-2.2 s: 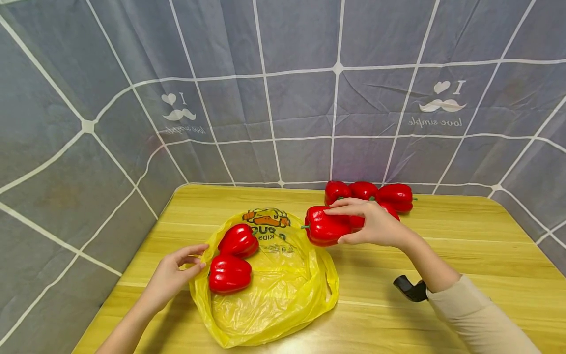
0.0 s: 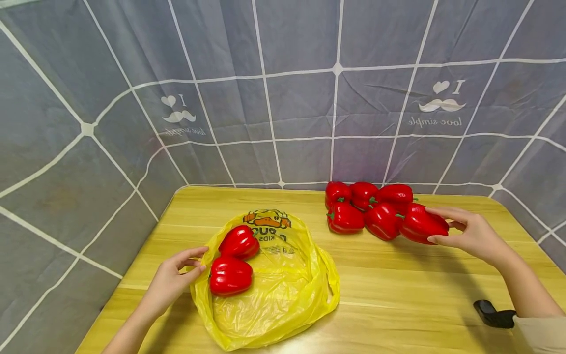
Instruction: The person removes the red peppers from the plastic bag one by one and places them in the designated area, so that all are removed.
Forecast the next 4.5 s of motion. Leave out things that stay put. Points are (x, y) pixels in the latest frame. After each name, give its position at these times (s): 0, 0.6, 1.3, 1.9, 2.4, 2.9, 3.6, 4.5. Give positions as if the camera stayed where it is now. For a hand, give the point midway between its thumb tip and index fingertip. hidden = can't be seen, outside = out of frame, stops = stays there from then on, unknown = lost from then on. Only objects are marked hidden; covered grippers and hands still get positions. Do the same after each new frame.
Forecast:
red bell pepper: (424, 224) (433, 231) (426, 226) (422, 221) stops
right hand: (426, 225) (439, 230) (427, 226) (424, 222) (429, 208) (396, 194) (310, 194) (239, 227)

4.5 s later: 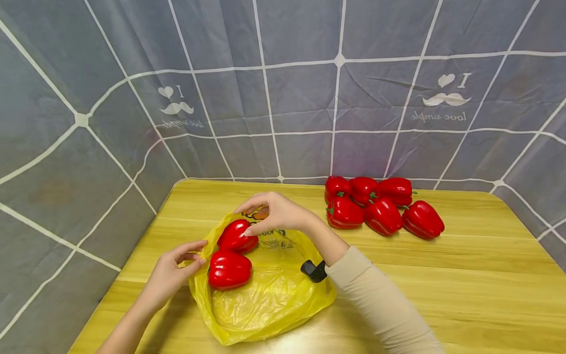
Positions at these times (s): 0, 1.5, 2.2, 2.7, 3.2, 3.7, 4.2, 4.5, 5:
red bell pepper: (230, 269) (230, 269) (226, 271) (227, 270) (228, 269) (232, 264) (236, 261) (238, 256) (256, 247)
right hand: (237, 224) (219, 270) (220, 277) (221, 275) (222, 272) (226, 266) (230, 262) (231, 256) (248, 246)

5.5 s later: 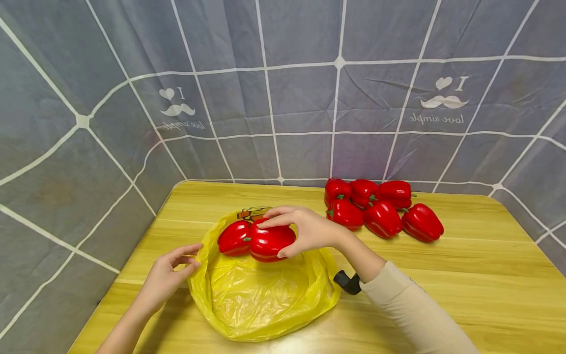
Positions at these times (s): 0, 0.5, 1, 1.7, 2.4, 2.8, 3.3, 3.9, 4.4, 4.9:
red bell pepper: (272, 241) (286, 240) (307, 233) (333, 230) (351, 241) (354, 247) (355, 250) (353, 245) stops
right hand: (266, 241) (281, 239) (303, 233) (329, 231) (348, 239) (350, 247) (349, 248) (349, 247) (349, 246) (349, 238)

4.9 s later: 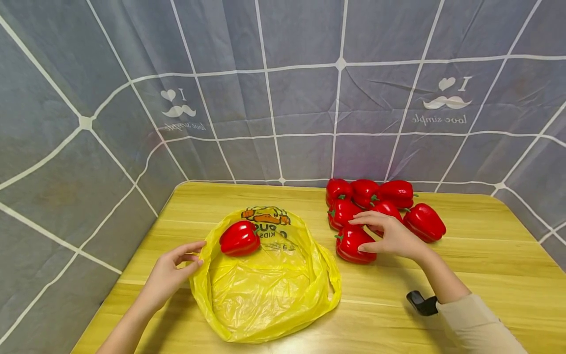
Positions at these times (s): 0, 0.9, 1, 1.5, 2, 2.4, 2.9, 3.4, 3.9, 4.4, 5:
right hand: (351, 237) (333, 221) (329, 219) (309, 215) (285, 213) (262, 218) (245, 227) (239, 233) (239, 237) (238, 243) (237, 246)

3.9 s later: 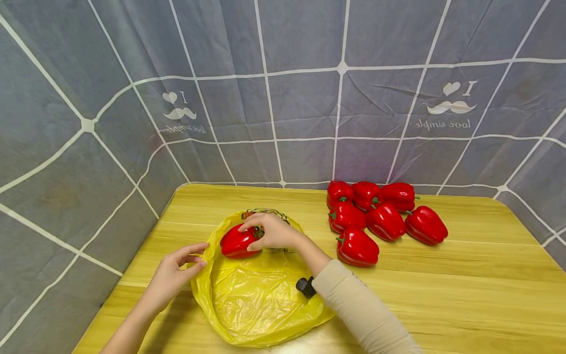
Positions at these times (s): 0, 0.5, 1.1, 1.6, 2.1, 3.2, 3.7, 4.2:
red bell pepper: (241, 242) (239, 246) (239, 249) (239, 250) (240, 252) (240, 246) (243, 240) (252, 233)
right hand: (241, 241) (240, 246) (239, 250) (238, 251) (239, 253) (241, 246) (246, 240) (257, 234)

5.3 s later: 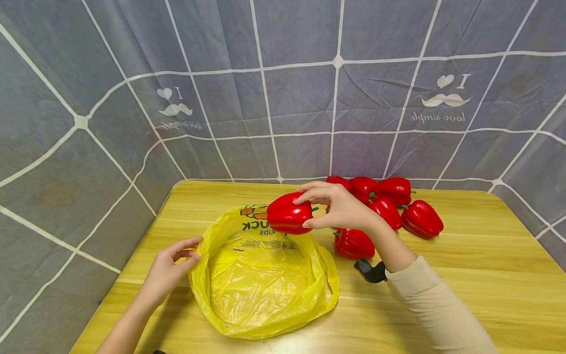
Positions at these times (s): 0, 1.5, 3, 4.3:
red bell pepper: (290, 213) (369, 220) (403, 244) (399, 249)
right hand: (296, 215) (378, 223) (413, 247) (407, 250)

